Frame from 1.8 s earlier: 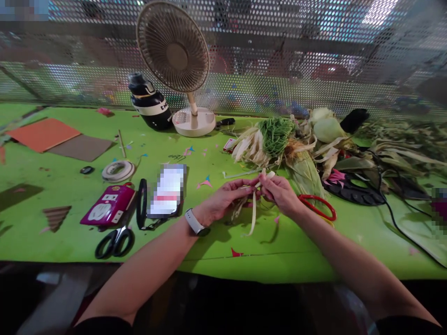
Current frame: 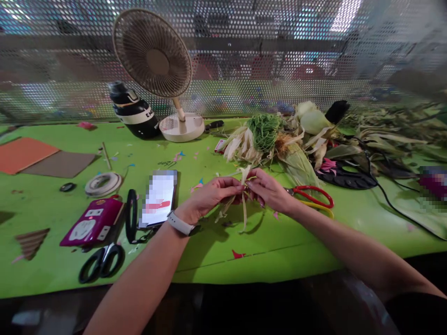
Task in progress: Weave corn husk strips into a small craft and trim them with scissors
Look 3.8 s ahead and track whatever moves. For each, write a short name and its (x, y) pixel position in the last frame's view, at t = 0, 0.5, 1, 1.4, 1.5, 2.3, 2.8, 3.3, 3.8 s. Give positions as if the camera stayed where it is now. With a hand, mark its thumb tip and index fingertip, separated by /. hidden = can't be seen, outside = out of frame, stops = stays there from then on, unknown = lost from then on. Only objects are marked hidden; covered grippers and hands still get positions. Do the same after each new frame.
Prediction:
woven corn husk craft: (243, 189) (244, 179) (245, 179) (242, 177) (240, 177) (241, 184) (242, 183) (247, 184) (240, 181)
left hand: (246, 189)/(244, 189) (245, 183)/(244, 180) (247, 183)/(247, 180) (243, 179)/(242, 179) (241, 177)/(240, 177) (244, 182)/(246, 179) (245, 182)/(245, 179) (251, 186)/(250, 190) (242, 179)/(240, 181)
right hand: (247, 182)/(246, 182) (245, 168)/(248, 176) (248, 167)/(252, 173) (249, 168)/(247, 170) (250, 170)/(248, 169) (247, 178)/(244, 181) (251, 172)/(253, 178) (250, 171)/(250, 180) (255, 176)/(246, 167)

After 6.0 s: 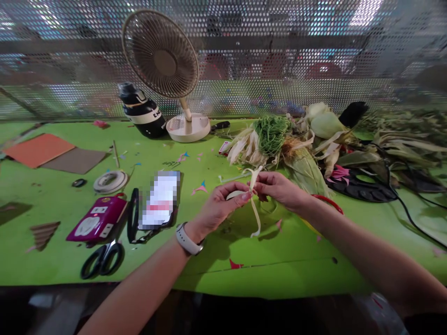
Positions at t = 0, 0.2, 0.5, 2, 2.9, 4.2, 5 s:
woven corn husk craft: (251, 192) (252, 189) (251, 189) (258, 206) (242, 183) stops
left hand: (250, 196)/(250, 193) (250, 194)/(251, 189) (252, 195)/(250, 189) (261, 213)/(266, 213) (239, 187)/(241, 183) (242, 181)/(241, 191) (244, 187)/(233, 182)
right hand: (250, 187)/(253, 191) (251, 184)/(256, 187) (250, 186)/(255, 188) (257, 195)/(261, 200) (245, 186)/(245, 191) (248, 183)/(248, 187) (254, 185)/(249, 184)

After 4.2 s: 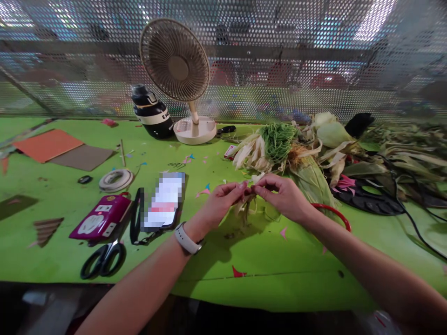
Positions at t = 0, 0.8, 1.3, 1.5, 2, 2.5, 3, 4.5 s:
woven corn husk craft: (249, 192) (251, 190) (251, 193) (251, 193) (252, 191) (253, 191) (259, 189) (257, 204)
left hand: (249, 186)/(247, 196) (250, 192)/(239, 186) (250, 193)/(241, 188) (249, 192)/(241, 185) (251, 194)/(245, 177) (252, 196)/(243, 179) (256, 198)/(249, 181) (256, 201)/(245, 187)
right hand: (254, 189)/(253, 192) (260, 191)/(254, 190) (251, 198)/(250, 203) (251, 197)/(251, 199) (254, 193)/(253, 197) (255, 193)/(253, 195) (265, 179)/(267, 183) (255, 185)/(257, 192)

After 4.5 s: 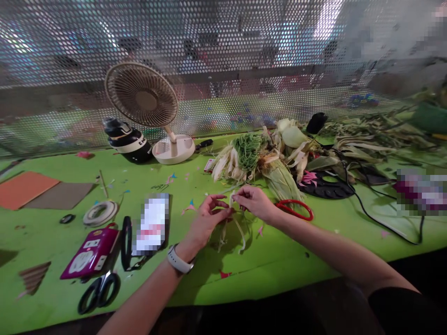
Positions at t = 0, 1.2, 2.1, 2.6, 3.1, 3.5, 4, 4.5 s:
woven corn husk craft: (231, 214) (231, 225) stops
wide pale corn husk: hidden hidden (283, 124) (265, 150) (272, 172) (278, 181) (284, 189) (279, 183)
left hand: (233, 211)/(224, 199) (244, 181)/(242, 181) (269, 148)/(267, 150) (263, 140)/(261, 146) (265, 149)/(263, 160) (268, 163)/(266, 170) (270, 162)/(269, 170) (262, 164)/(263, 172)
right hand: (230, 197)/(235, 202) (306, 148)/(300, 147) (286, 132)/(286, 136) (276, 154)/(275, 158) (269, 165)/(269, 165) (268, 164)/(266, 164) (271, 165)/(269, 166) (275, 162)/(272, 162)

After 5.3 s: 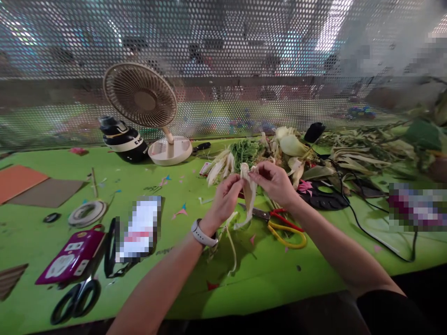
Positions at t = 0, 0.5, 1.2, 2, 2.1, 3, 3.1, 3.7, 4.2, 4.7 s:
wide pale corn husk: (249, 194) (255, 196) (255, 195) (254, 199) (255, 202) (396, 131) (350, 153) (289, 186) (277, 190) hidden
left hand: (247, 178)/(247, 186) (243, 178)/(243, 174) (245, 181)/(243, 184) (246, 188)/(245, 191) (247, 186)/(244, 191) (229, 162)/(229, 167) (252, 148)/(253, 153) (280, 161)/(279, 157) (264, 166)/(265, 163) (194, 159)/(197, 163)
right hand: (249, 175)/(253, 178) (245, 180)/(248, 181) (247, 180)/(254, 183) (248, 185)/(249, 188) (250, 185)/(247, 187) (402, 110)/(405, 119) (356, 128)/(362, 130) (278, 165)/(282, 169) (267, 172)/(269, 175) unknown

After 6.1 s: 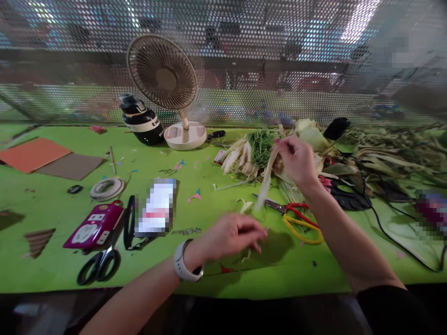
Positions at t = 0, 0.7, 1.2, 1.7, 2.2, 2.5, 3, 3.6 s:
narrow pale corn husk strip: (267, 177) (241, 201) (230, 200) (229, 195) (220, 180) (219, 173) (219, 173) (230, 178)
red and yellow handled scissors: (293, 217) (293, 217) (292, 213) (293, 210) (295, 203) (274, 202) (268, 198) (290, 200)
left hand: (263, 238)/(265, 241) (255, 189)/(249, 194) (246, 183)/(244, 188) (237, 174)/(237, 185) (224, 168)/(226, 174) (225, 169)/(227, 175) (228, 170)/(228, 181) (239, 175)/(238, 184)
right hand: (275, 142)/(278, 154) (255, 162)/(260, 174) (303, 223)/(297, 214) (301, 220)/(301, 214) (291, 220)/(291, 202) (271, 220)/(276, 200) (266, 206)/(273, 198) (291, 199)/(289, 194)

